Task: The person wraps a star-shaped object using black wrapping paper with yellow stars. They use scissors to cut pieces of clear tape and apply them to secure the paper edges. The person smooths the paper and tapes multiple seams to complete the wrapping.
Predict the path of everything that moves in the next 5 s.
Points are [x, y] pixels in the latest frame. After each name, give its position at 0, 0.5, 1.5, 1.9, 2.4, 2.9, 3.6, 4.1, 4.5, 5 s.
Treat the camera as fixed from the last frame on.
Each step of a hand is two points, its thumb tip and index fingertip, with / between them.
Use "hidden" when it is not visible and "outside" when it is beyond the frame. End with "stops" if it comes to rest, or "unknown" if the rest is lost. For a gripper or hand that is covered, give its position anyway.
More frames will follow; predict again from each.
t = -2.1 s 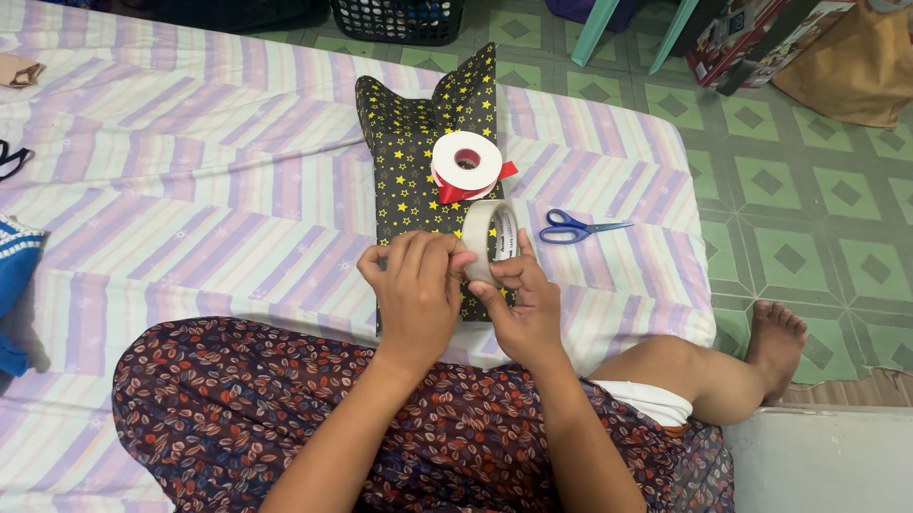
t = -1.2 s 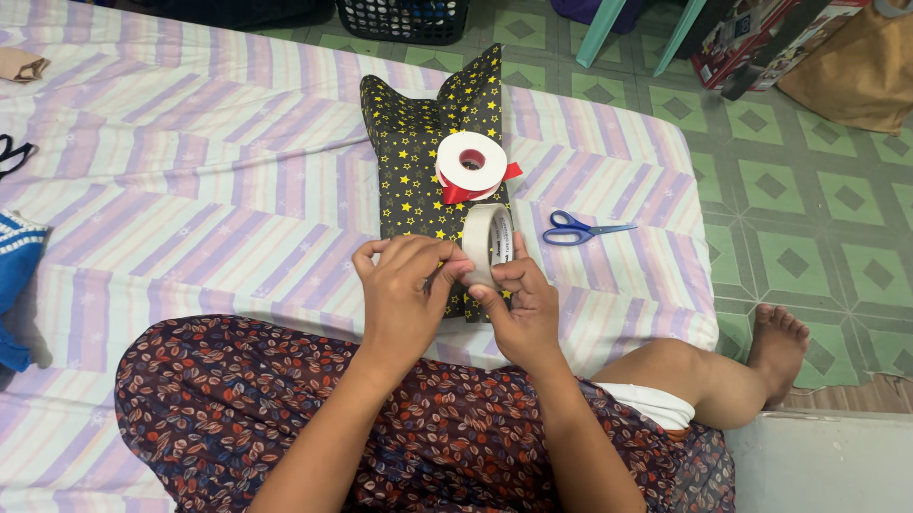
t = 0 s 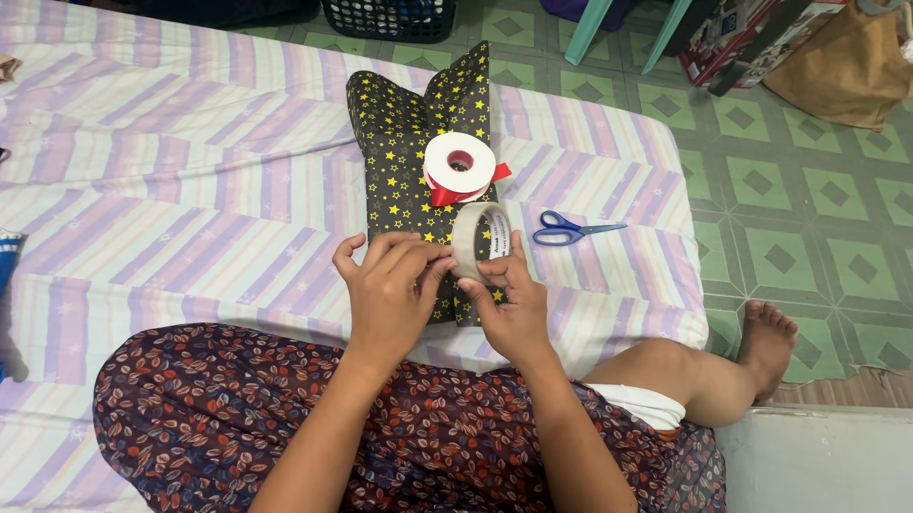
roll of clear tape: [482, 244] [475, 248] [479, 258] [468, 259] [479, 253] [501, 295] [498, 317] [499, 308] [512, 315] [505, 313]
left hand: [450, 262]/[444, 256] [439, 265]/[439, 264] [460, 282]/[474, 267] [449, 273]/[461, 274] [462, 263]/[459, 260] [473, 311]/[493, 287] [475, 308]/[479, 292] [475, 302]/[466, 294] [503, 347]/[497, 304] [495, 341]/[492, 300]
right hand: [463, 278]/[483, 270] [460, 289]/[478, 282] [473, 313]/[496, 302] [460, 311]/[484, 300] [467, 298]/[493, 287] [528, 266]/[508, 263] [513, 259]/[492, 271] [522, 254]/[499, 261] [548, 258]/[518, 259] [536, 260]/[512, 260]

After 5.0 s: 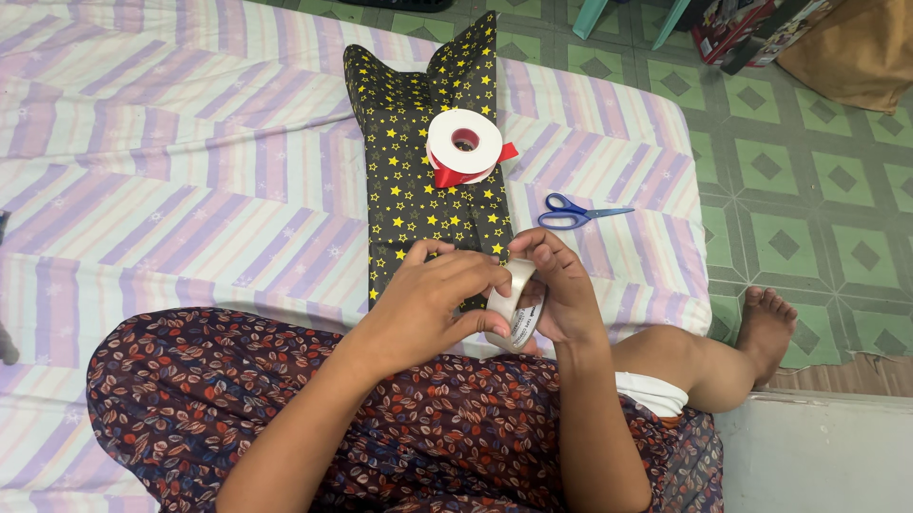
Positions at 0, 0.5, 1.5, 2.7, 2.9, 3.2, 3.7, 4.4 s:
roll of clear tape: [515, 304] [519, 302] [542, 304] [521, 257] [519, 258] [517, 261] [520, 255] [506, 259]
left hand: [507, 333]/[503, 291] [508, 342]/[501, 293] [541, 348]/[519, 301] [478, 272]/[468, 273] [471, 267]/[463, 271] [475, 269]/[466, 268] [474, 263]/[466, 238] [465, 258]/[454, 256]
right hand: [547, 249]/[521, 248] [556, 251]/[525, 244] [587, 260]/[551, 242] [495, 305]/[523, 292] [491, 306]/[518, 291] [500, 303]/[523, 284] [515, 285]/[534, 266] [497, 288]/[516, 267]

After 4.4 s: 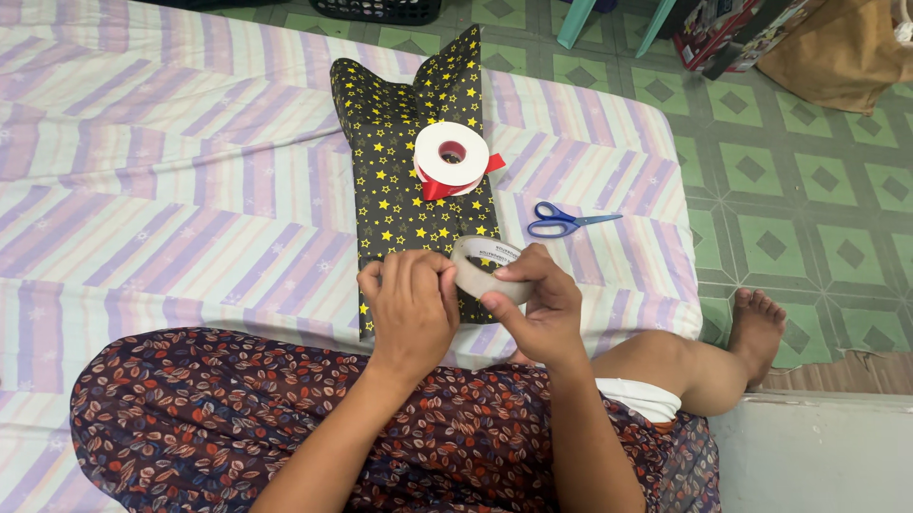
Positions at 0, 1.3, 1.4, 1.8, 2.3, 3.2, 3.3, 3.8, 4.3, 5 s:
roll of clear tape: [492, 269] [470, 292] [451, 299] [491, 289] [493, 272] [429, 286] [428, 280] [422, 285] [424, 262] [434, 263]
blue-handled scissors: [572, 221] [572, 221] [572, 221] [578, 216] [567, 235] [516, 245] [512, 244] [521, 234] [517, 236] [502, 232]
left hand: [452, 269]/[440, 268] [438, 246]/[448, 258] [448, 252]/[445, 267] [486, 219]/[482, 237] [501, 190]/[494, 216] [438, 196]/[434, 213] [437, 197]/[432, 216] [434, 199]/[426, 219] [413, 169]/[408, 192] [429, 173]/[423, 190]
right hand: [484, 299]/[502, 277] [531, 260]/[533, 245] [539, 246]/[542, 236] [541, 211]/[548, 204] [549, 253]/[589, 246] [549, 285]/[524, 229] [547, 276]/[524, 225] [555, 256]/[537, 220] [549, 281]/[541, 222] [532, 268]/[523, 221]

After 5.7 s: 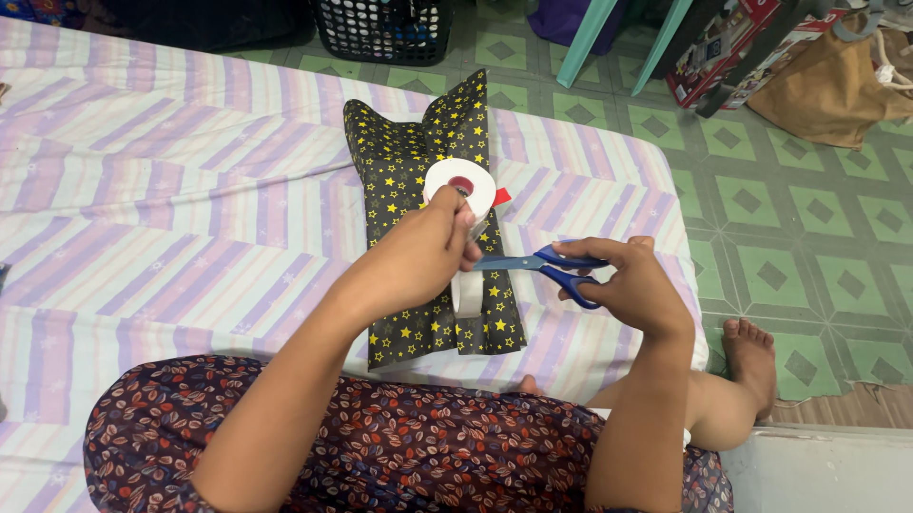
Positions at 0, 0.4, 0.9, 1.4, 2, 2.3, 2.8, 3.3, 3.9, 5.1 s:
roll of clear tape: [468, 289] [486, 286] [526, 266] [537, 265] [530, 263] stops
blue-handled scissors: [538, 264] [562, 266] [607, 258] [619, 258] [600, 253] [566, 253] [536, 260] stops
cut strip of clear tape: hidden hidden hidden hidden [539, 222] [512, 232] [459, 239] [460, 272] [479, 276] [472, 236]
left hand: [469, 209]/[468, 216] [493, 207]/[481, 216] [534, 198]/[532, 208] [560, 205]/[549, 209] [541, 208]/[533, 212] [505, 215]/[508, 223] [441, 230]/[454, 239] [434, 267]/[444, 269] [421, 300]/[430, 300] [465, 263]/[442, 225]
right hand: [576, 288]/[558, 253] [591, 289]/[576, 257] [621, 294]/[615, 251] [615, 298]/[619, 262] [598, 287]/[606, 262] [552, 278]/[572, 267] [546, 260]/[548, 261] [485, 260]/[467, 311] [516, 258]/[509, 266] [488, 265]/[482, 204]

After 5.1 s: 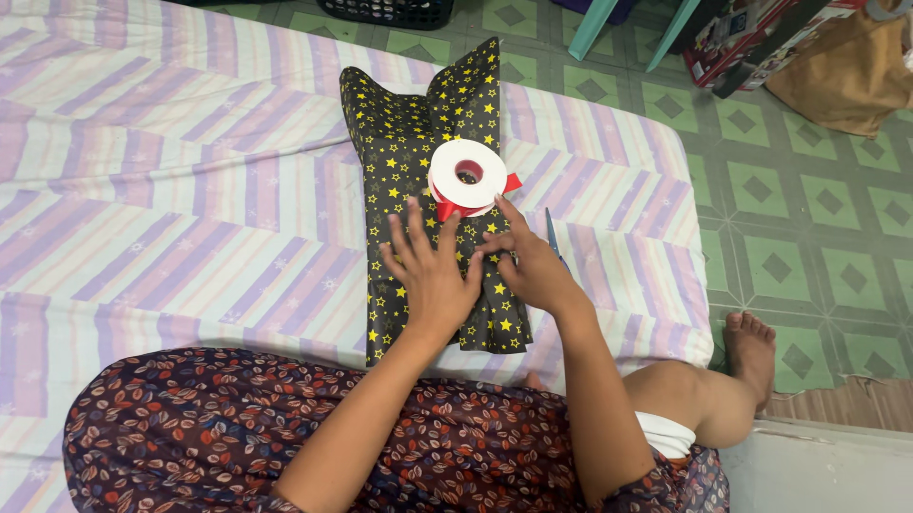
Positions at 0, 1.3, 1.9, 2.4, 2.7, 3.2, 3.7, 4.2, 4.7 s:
cut strip of clear tape: [486, 227] [461, 237] [462, 237] [461, 237] [462, 237] [463, 240] [460, 245] [464, 244] hidden
left hand: [477, 255]/[454, 214] [484, 260]/[427, 219] [480, 262]/[428, 219] [483, 263]/[428, 219] [479, 263]/[426, 218] [479, 265]/[428, 218] [481, 264]/[421, 219] [481, 266]/[423, 219] [474, 258]/[408, 218]
right hand: [502, 258]/[499, 193] [463, 243]/[467, 239] [461, 247]/[465, 240] [459, 257]/[467, 242] [457, 255]/[468, 241] [450, 258]/[485, 210] [447, 245]/[502, 203] [457, 262]/[506, 201] [491, 204]/[514, 188]

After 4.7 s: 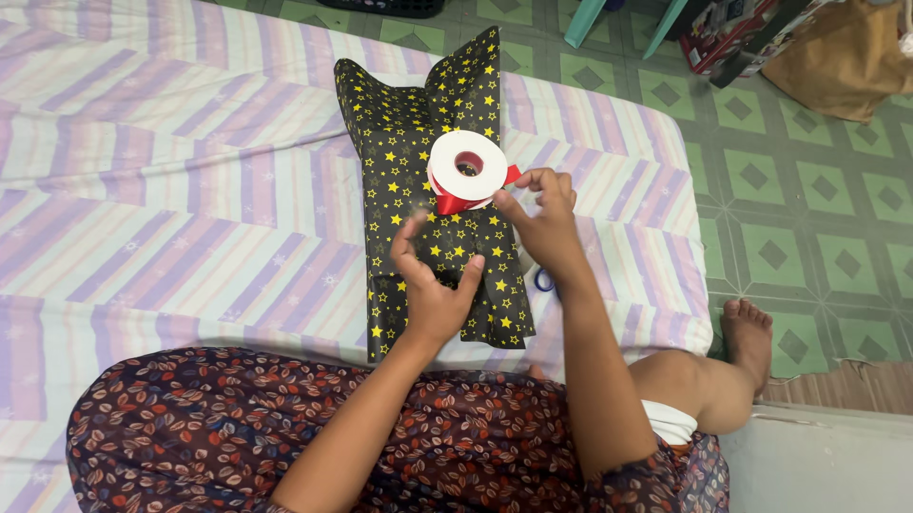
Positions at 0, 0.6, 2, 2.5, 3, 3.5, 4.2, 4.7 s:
left hand: [479, 257]/[413, 218] [506, 289]/[455, 236] [538, 339]/[509, 280] [535, 341]/[510, 283] [534, 340]/[510, 282] [531, 341]/[508, 281] [527, 356]/[522, 287] [530, 354]/[522, 283]
right hand: [495, 202]/[518, 186] [496, 266]/[509, 213] [484, 246]/[468, 217] [485, 249]/[467, 223] [484, 263]/[460, 222] [470, 267]/[497, 219] [465, 231]/[513, 202] [477, 238]/[520, 203]

